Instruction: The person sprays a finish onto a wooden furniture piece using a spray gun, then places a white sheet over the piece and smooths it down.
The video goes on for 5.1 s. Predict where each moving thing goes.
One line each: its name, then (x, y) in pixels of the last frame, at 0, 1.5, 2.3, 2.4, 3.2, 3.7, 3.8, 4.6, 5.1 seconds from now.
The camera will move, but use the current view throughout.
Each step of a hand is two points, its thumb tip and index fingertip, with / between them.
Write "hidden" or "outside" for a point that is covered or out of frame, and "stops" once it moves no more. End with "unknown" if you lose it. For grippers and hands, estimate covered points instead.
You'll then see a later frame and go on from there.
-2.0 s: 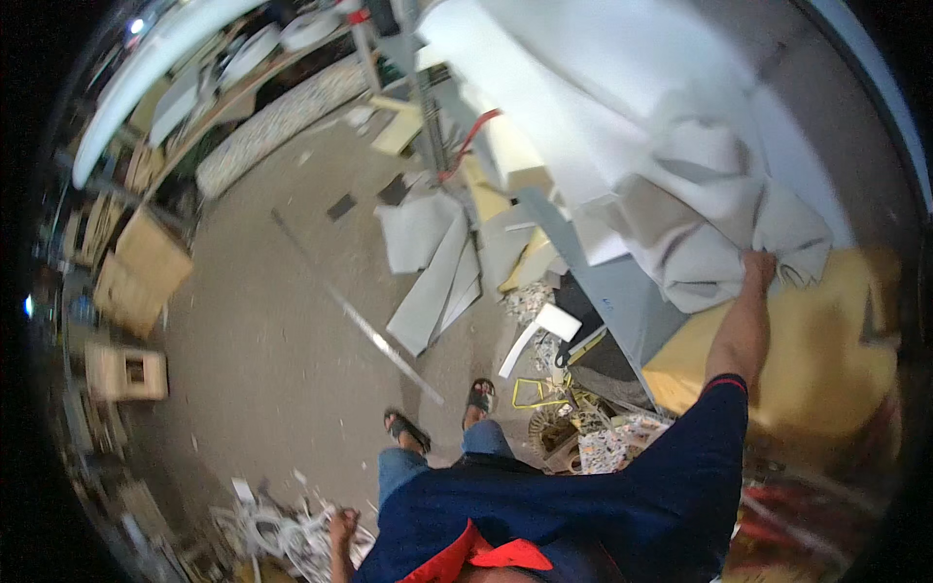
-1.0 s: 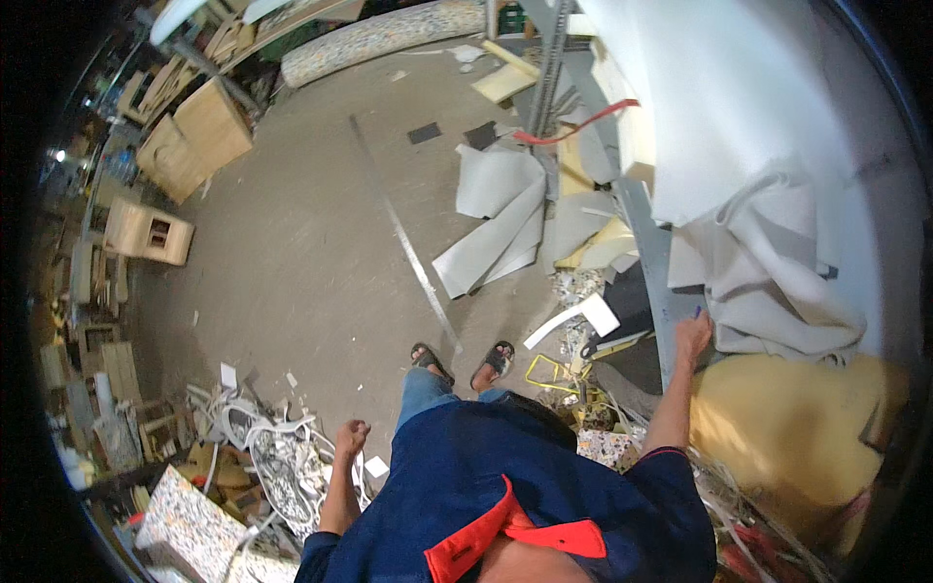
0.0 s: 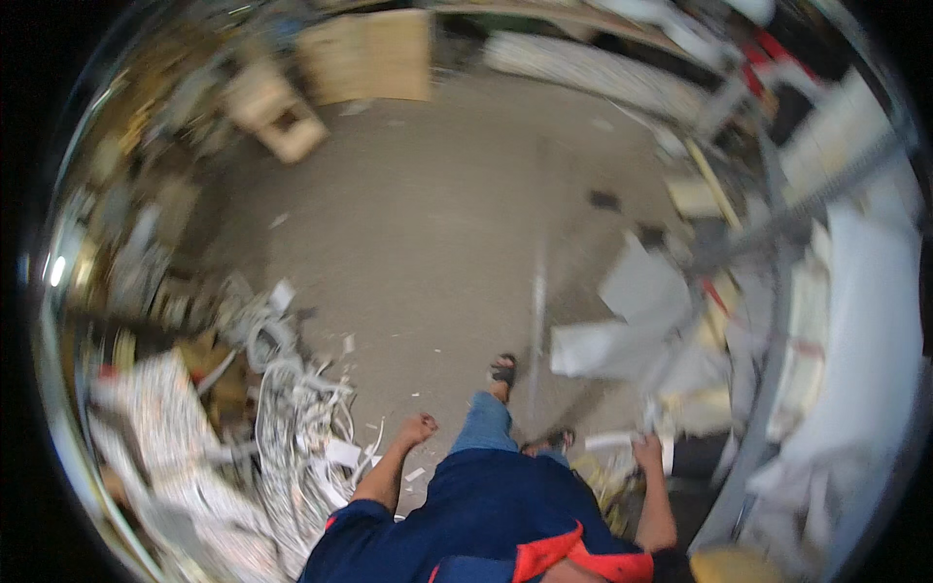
white foam sheet: (630, 324) (617, 337) (474, 351) (476, 351) (483, 350) (495, 360) (491, 356) (439, 319) (309, 278)
long metal ruler: (538, 299) (538, 299) (538, 297) (537, 297) (584, 276) (656, 355) (654, 353) (599, 253) hidden
left hand: (437, 424)/(430, 422) (492, 367)/(481, 368) (458, 415)/(452, 409) (456, 418)/(451, 409) (460, 406)/(453, 399) (474, 402)/(470, 395) (476, 403)/(470, 393) (383, 362)/(385, 342) (297, 302)/(262, 290)
right hand: (634, 440)/(639, 433) (592, 348)/(599, 347) (529, 377)/(541, 376) (526, 378)/(539, 376) (581, 377)/(586, 386) (605, 448)/(603, 461) (607, 453)/(608, 465) (457, 269)/(452, 279) (276, 277)/(282, 280)

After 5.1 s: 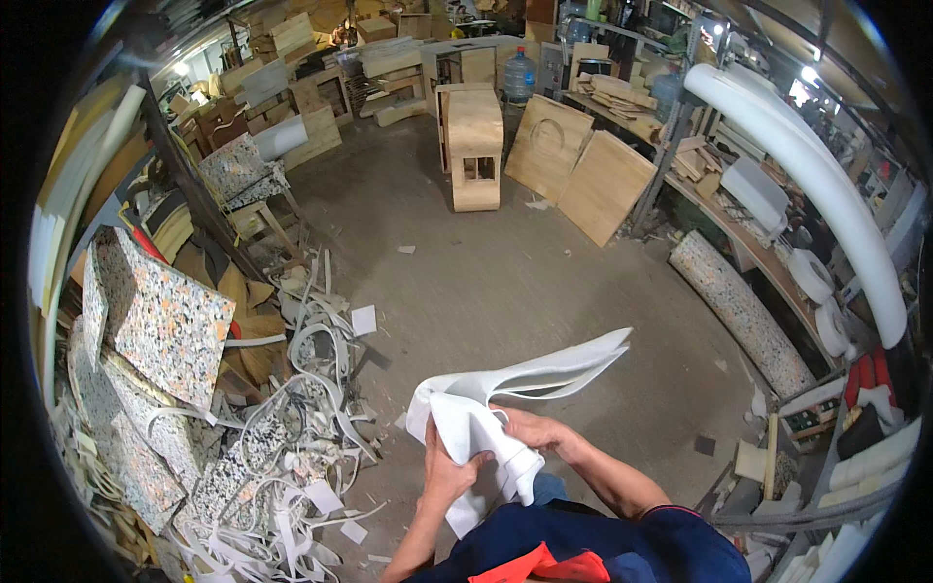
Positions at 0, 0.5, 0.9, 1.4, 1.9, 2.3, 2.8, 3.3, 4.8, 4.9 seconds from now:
white foam sheet: (481, 408) (420, 279) (409, 207) (475, 141) (422, 110) (406, 140) (353, 129) (352, 157) (333, 282) (338, 290)
left hand: (491, 457)/(446, 409) (433, 312)/(387, 276) (410, 219)/(387, 208) (426, 162)/(416, 155) (407, 116)/(399, 119) (371, 131)/(370, 135) (329, 112)/(323, 118) (323, 124)/(315, 132) (293, 272)/(288, 274) (293, 278)/(288, 279)
right hand: (501, 434)/(476, 414) (441, 280)/(434, 276) (429, 205)/(427, 204) (486, 138)/(489, 140) (416, 108)/(408, 120) (451, 159)/(450, 166) (489, 168)/(481, 169) unknown

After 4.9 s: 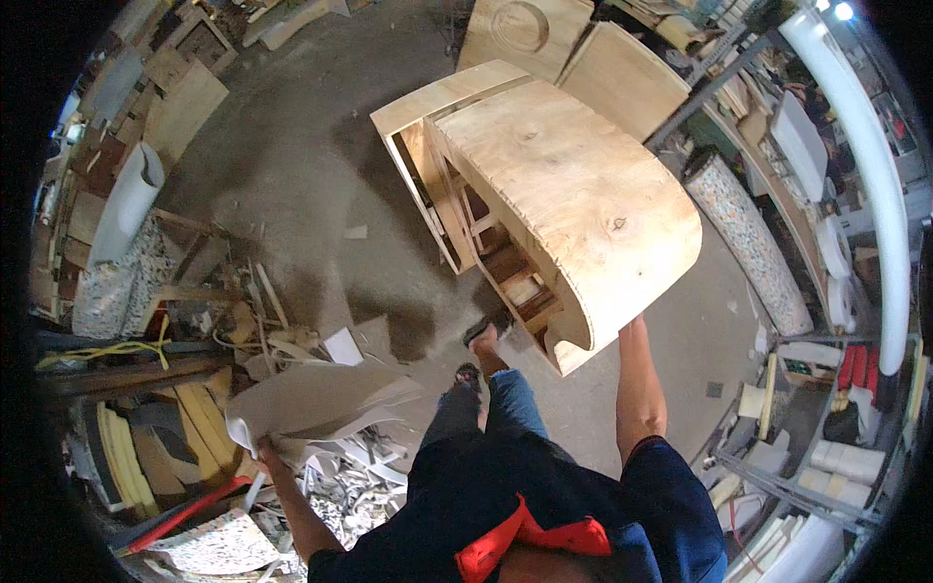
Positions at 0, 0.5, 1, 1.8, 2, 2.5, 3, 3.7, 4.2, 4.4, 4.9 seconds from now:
white foam sheet: (318, 404) (343, 473) (411, 535) (393, 490) (385, 485) (405, 482) (535, 486) (622, 522) (605, 505) (591, 498) (610, 496)
curved plywood furniture frame: hidden hidden (650, 397) (622, 359) (591, 318) (599, 330) stops
left hand: (266, 436)/(258, 427) (315, 529)/(299, 522) (370, 565)/(351, 557) (354, 521)/(336, 506) (346, 553)/(333, 546) (376, 508)/(363, 496) (509, 534)/(491, 508) (613, 550)/(611, 529) (618, 533)/(607, 510) (603, 525)/(589, 502) (626, 516)/(602, 488)

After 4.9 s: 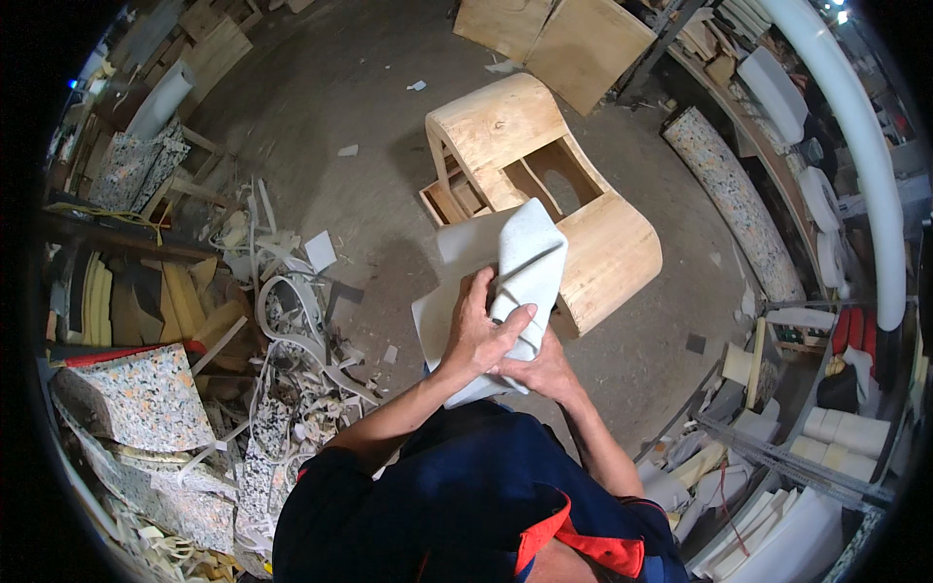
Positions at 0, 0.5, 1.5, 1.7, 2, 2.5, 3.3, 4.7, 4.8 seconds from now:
white foam sheet: (506, 280) (594, 312) (754, 400) (740, 417) (713, 435) (705, 434) (713, 372) (631, 266) (632, 264)
left hand: (527, 312)/(497, 271) (558, 346)/(549, 309) (390, 357)/(384, 358) (405, 346)/(400, 345) (400, 353)/(395, 357) (403, 348)/(399, 350) (401, 360)/(398, 363) (446, 119)/(447, 115) (446, 125)/(448, 117)
right hand: (497, 367)/(509, 312) (605, 356)/(612, 336) (763, 446)/(771, 442) (749, 445)/(760, 443) (728, 459)/(739, 454) (719, 454)/(730, 450) (728, 400)/(738, 392) (590, 281)/(624, 276) (589, 285)/(622, 274)

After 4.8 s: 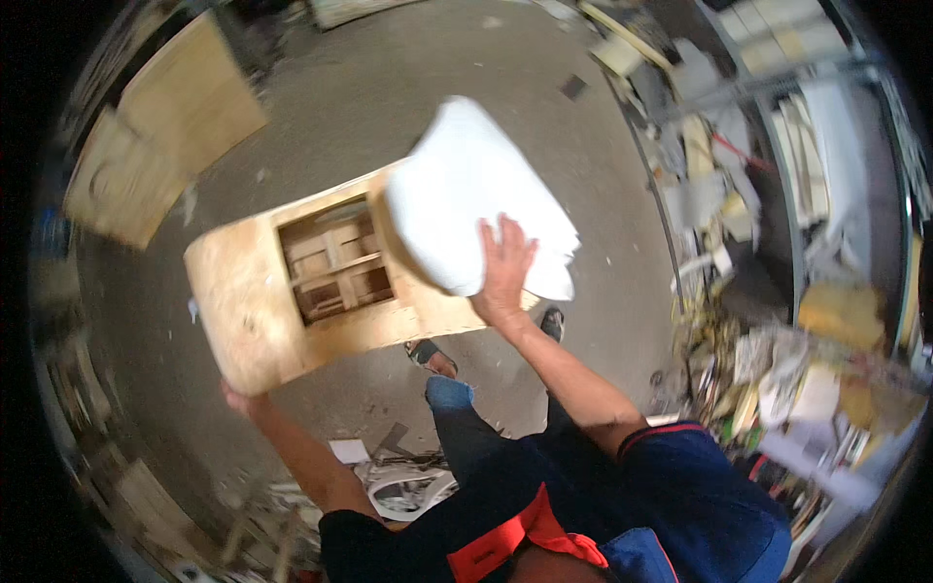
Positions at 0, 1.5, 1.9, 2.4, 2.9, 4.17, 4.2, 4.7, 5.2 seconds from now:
white foam sheet: (474, 197) (632, 257) (660, 302) (759, 258) (743, 235) (670, 470) (667, 465) (622, 413) (593, 440)
curved plywood furniture frame: (343, 274) (510, 221) (551, 260) (585, 312) (619, 340) (717, 376) (717, 376) (585, 313) (594, 329)
left hand: (242, 369)/(232, 357) (407, 266)/(331, 258) (488, 332)/(409, 310) (594, 390)/(526, 365) (623, 418)/(588, 413) (684, 512)/(656, 521) (680, 519)/(653, 528) (624, 418)/(600, 434) (592, 447)/(575, 452)
right hand: (478, 266)/(483, 223) (609, 307)/(620, 292) (707, 297)/(712, 293) (777, 278)/(780, 266) (764, 251)/(764, 237) (730, 416)/(714, 420) (721, 379)/(706, 378) (673, 308)/(643, 298) (674, 366)/(658, 347)

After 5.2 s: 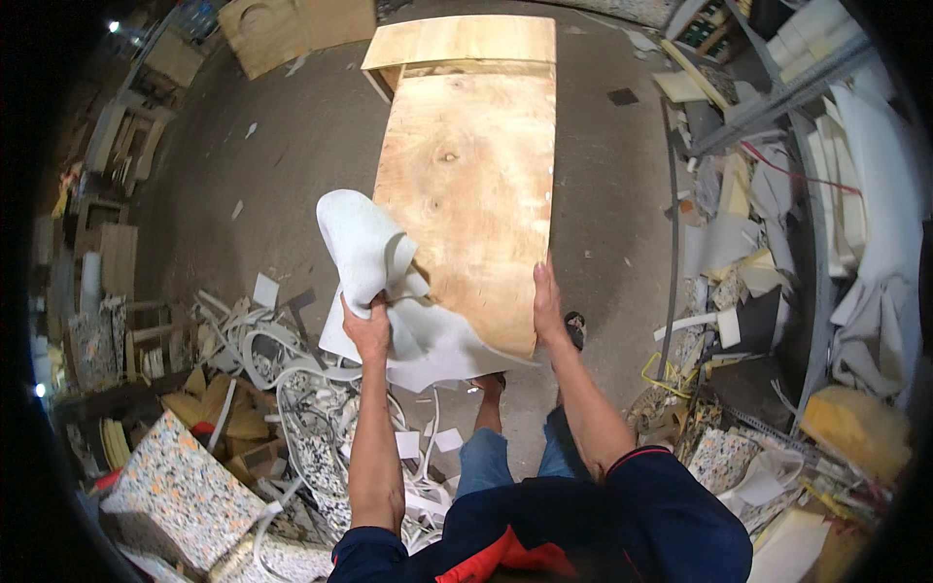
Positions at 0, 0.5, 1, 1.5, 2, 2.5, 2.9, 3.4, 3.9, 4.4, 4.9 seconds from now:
white foam sheet: (386, 291) (394, 223) (275, 362) (296, 412) (404, 433) (390, 526) (425, 567) (420, 558) (420, 509) (471, 520) (587, 527)
curved plywood furniture frame: (466, 182) (537, 210) (514, 207) stops
metal spray gun: hidden hidden hidden (609, 495) (609, 495) (609, 495) (605, 494) (598, 513) (673, 478) (753, 339) (750, 236)
left hand: (378, 295)/(357, 283) (378, 245)/(375, 226) (243, 377)/(233, 379) (291, 444)/(285, 435) (352, 467)/(350, 455) (391, 538)/(381, 528) (426, 578)/(407, 570) (411, 559)/(401, 557) (402, 521)/(400, 516) (474, 555)/(460, 538) (585, 562)/(569, 557)
right hand: (542, 268)/(540, 251) (495, 338)/(509, 328) (678, 388)/(675, 389) (607, 459)/(608, 453) (587, 532)/(583, 529) (590, 491)/(585, 495) (604, 494)/(597, 490) (602, 522)/(598, 522) (672, 503)/(678, 493) (768, 361)/(771, 340) (761, 243)/(754, 240)

